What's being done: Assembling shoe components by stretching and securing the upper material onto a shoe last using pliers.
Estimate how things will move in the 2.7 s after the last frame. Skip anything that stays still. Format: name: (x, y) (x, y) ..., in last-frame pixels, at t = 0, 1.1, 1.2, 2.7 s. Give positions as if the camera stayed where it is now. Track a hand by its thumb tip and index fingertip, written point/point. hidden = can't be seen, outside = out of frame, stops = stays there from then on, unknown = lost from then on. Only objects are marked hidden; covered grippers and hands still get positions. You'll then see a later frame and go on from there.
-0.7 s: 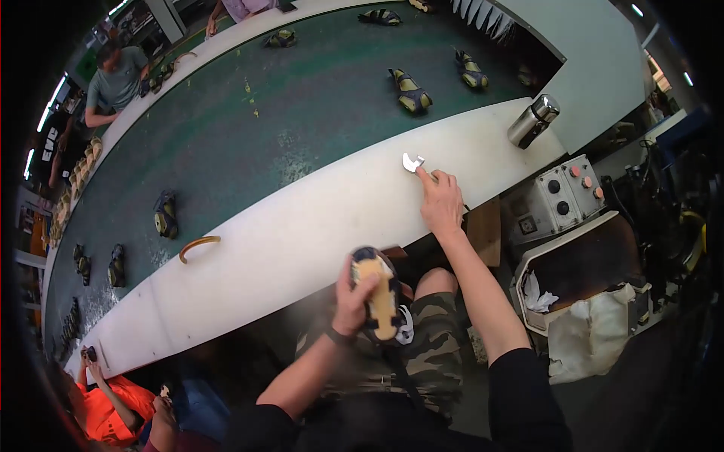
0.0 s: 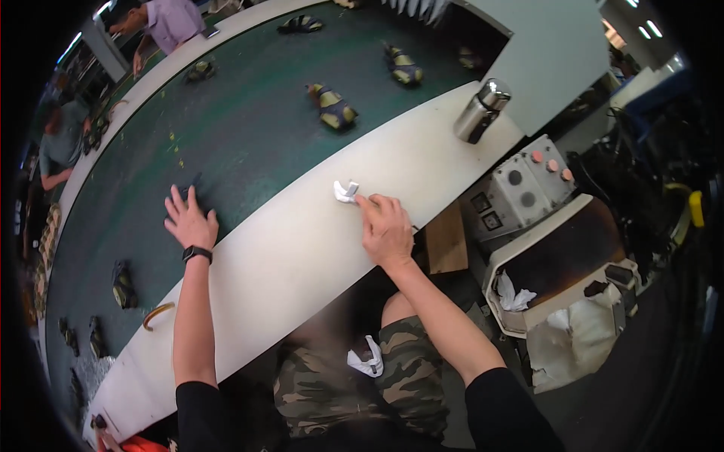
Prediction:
navy and olive sandal on a last: (190, 194) (193, 214) stops
navy and olive sandal on a last: (333, 108) (294, 214) (290, 229) (367, 354)
metal lasting pliers: (352, 194) (360, 200) (364, 199) (403, 297)
left hand: (210, 211)/(190, 186) (264, 195)/(288, 180) (265, 213)/(290, 199) (354, 348)/(375, 331)
right hand: (368, 216)/(361, 199) (372, 215)/(370, 199) (376, 216)/(374, 201) (381, 325)/(392, 304)

